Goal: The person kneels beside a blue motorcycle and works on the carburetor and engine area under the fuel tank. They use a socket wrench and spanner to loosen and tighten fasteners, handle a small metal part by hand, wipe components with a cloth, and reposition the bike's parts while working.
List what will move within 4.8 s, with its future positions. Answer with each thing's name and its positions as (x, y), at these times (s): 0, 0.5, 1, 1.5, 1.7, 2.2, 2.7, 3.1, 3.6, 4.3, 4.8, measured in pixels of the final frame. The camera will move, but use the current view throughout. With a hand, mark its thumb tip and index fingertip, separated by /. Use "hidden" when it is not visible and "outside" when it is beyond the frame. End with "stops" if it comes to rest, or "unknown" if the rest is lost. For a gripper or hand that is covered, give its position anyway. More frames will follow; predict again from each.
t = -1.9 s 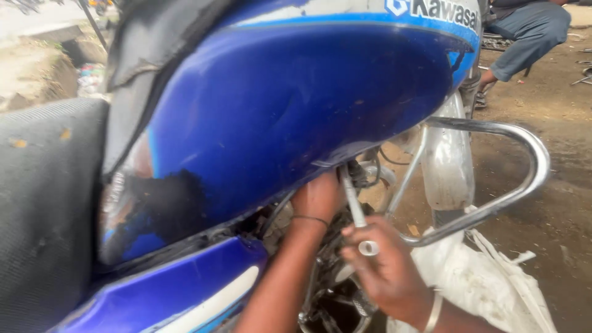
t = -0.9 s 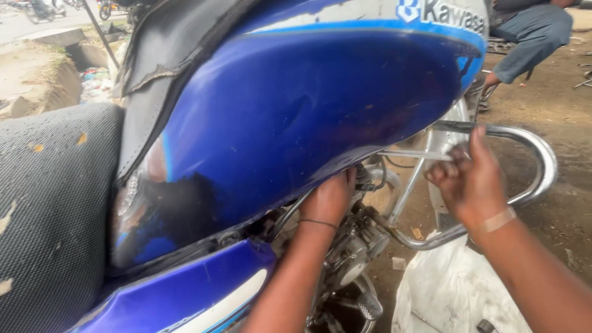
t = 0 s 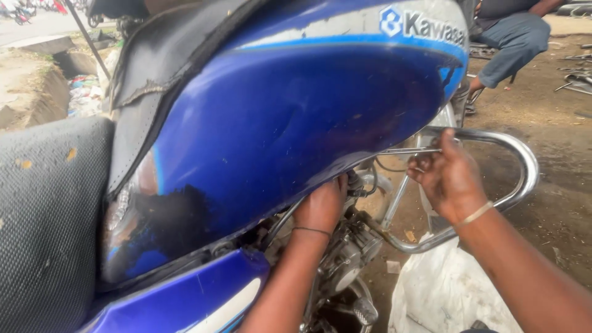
silver L-shaped socket wrench: (413, 151) (408, 178) (412, 179) (362, 214) (373, 209) (412, 170) (351, 217) (406, 184) (338, 220) (408, 157) (343, 212)
right hand: (451, 129)/(432, 141) (426, 178)/(414, 192) (428, 180)/(421, 197) (377, 236)/(374, 236) (376, 238)/(372, 240) (446, 160)/(429, 176) (353, 247)/(356, 246) (423, 187)/(415, 200) (332, 251)/(333, 254) (439, 139)/(427, 158) (329, 251)/(335, 249)

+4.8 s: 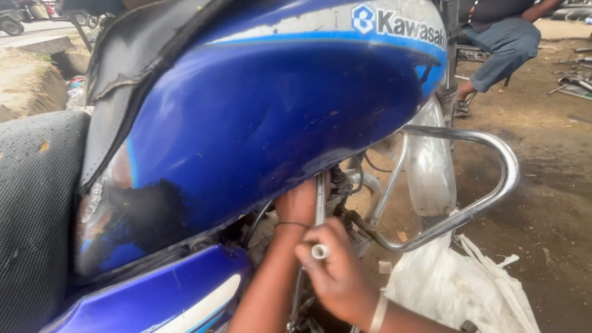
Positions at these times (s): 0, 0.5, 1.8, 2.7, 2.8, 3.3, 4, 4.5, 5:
silver L-shaped socket wrench: (320, 211) (382, 155) (324, 209) (339, 207) (358, 200) (376, 173) (387, 158) (337, 215) (386, 142)
left hand: (326, 173)/(313, 174) (323, 176)/(310, 171) (321, 175)/(311, 174) (321, 173)/(312, 176) (320, 172)/(311, 175) (323, 180)/(311, 176) (321, 174)/(311, 172) (315, 179)/(306, 180) (319, 176)/(309, 169)
right hand: (307, 249)/(313, 247) (420, 137)/(403, 151) (322, 254)/(322, 249) (336, 239)/(335, 238) (367, 222)/(363, 224) (403, 166)/(392, 181) (435, 125)/(413, 151) (330, 240)/(332, 246) (415, 114)/(399, 133)

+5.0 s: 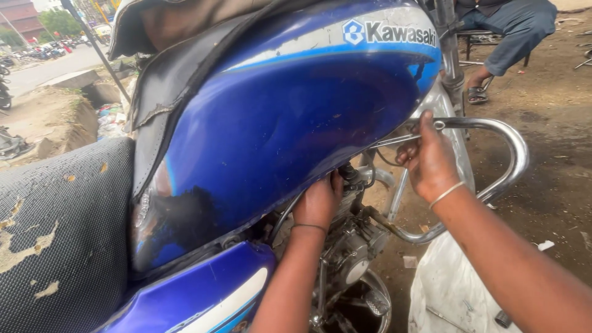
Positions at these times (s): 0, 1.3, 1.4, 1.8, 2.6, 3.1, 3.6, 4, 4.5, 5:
silver L-shaped socket wrench: (402, 139) (354, 212) (377, 199) (411, 157) (390, 194) (411, 153) (397, 191) (385, 197) (376, 199) (375, 205)
left hand: (339, 175)/(329, 169) (344, 172)/(328, 173) (343, 173)/(328, 174) (346, 176)/(334, 171) (346, 175)/(330, 175) (352, 175)/(341, 167) (351, 176)/(339, 171) (349, 175)/(338, 172) (343, 175)/(332, 174) (343, 174)/(332, 172)
right hand: (430, 109)/(415, 129) (347, 245)/(354, 239) (380, 213)/(378, 219) (428, 149)/(416, 157) (393, 203)/(388, 209) (435, 139)/(426, 151) (392, 198)/(395, 205) (368, 220)/(387, 206) (357, 221)/(372, 212) (381, 223)/(381, 221)

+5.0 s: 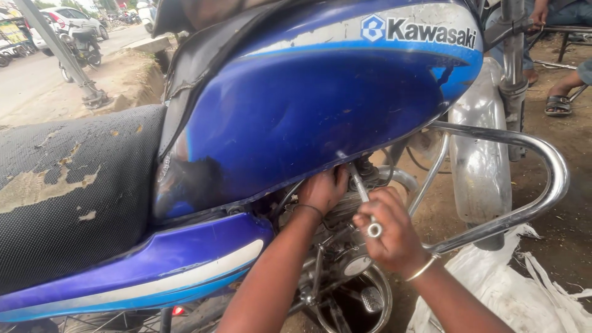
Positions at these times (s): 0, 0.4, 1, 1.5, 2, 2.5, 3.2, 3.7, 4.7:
silver L-shaped socket wrench: (364, 196) (412, 152) (407, 160) (398, 164) (395, 168) (390, 172) (400, 156) (452, 128) hidden
left hand: (346, 164)/(338, 160) (350, 169)/(341, 160) (350, 169)/(345, 159) (344, 169)/(344, 157) (342, 168)/(339, 160) (342, 168)/(338, 167) (344, 161)/(339, 152) (352, 159)/(335, 158) (349, 168)/(325, 158)
right hand: (364, 214)/(367, 212) (448, 138)/(432, 149) (444, 150)/(442, 166) (435, 157)/(431, 171) (428, 162)/(425, 176) (421, 168)/(415, 183) (437, 140)/(422, 149) (454, 121)/(450, 132) (369, 139)/(364, 120)

